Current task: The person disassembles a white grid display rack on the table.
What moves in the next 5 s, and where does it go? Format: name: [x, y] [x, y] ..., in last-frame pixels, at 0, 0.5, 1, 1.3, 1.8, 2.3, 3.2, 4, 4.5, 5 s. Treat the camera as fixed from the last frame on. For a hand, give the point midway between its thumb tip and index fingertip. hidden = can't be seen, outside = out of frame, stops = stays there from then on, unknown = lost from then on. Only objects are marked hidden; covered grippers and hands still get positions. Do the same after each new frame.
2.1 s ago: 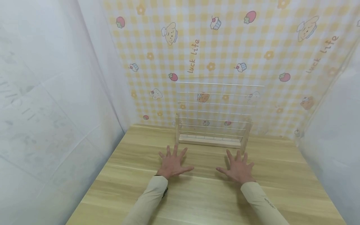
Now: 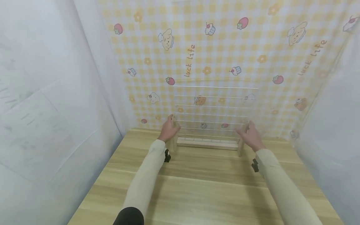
white wire grid panel: [211, 117] [211, 117] [210, 118] [208, 121] [203, 123] [201, 126] [200, 128] stops
wooden rack stand: [208, 143] [207, 143] [207, 143] [206, 146] [202, 149] [202, 151] stops
left hand: [174, 120] [175, 119] [174, 121] [171, 126] [167, 133] [168, 137] [169, 142] stops
right hand: [242, 125] [240, 128] [242, 130] [243, 131] [240, 129] [237, 128] [224, 124] [200, 118] stops

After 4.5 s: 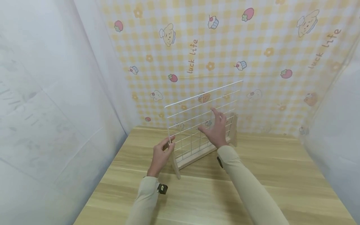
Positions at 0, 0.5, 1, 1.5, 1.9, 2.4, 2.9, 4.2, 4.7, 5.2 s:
white wire grid panel: [204, 128] [204, 127] [205, 122] [204, 116] [204, 111] [204, 104] [205, 99] [231, 107] [239, 124] [241, 138]
right hand: [203, 117] [203, 118] [205, 113] [205, 108] [205, 102] [204, 95] [206, 89] [232, 99] [238, 114] [240, 126]

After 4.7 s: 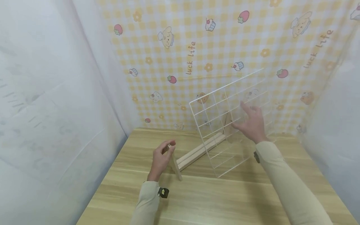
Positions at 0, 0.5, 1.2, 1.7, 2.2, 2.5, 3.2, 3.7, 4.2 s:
white wire grid panel: [237, 123] [240, 137] [246, 148] [246, 152] [247, 157] [248, 159] [249, 164] [247, 165] [246, 167]
wooden rack stand: [203, 150] [202, 150] [201, 150] [200, 150] [199, 150] [198, 150] [197, 151] [195, 151] [192, 150]
left hand: [173, 144] [173, 146] [172, 150] [173, 151] [173, 153] [173, 154] [176, 159] [178, 162] [180, 163]
right hand: [236, 114] [238, 125] [240, 137] [239, 142] [239, 146] [239, 149] [238, 156] [236, 159] [236, 160]

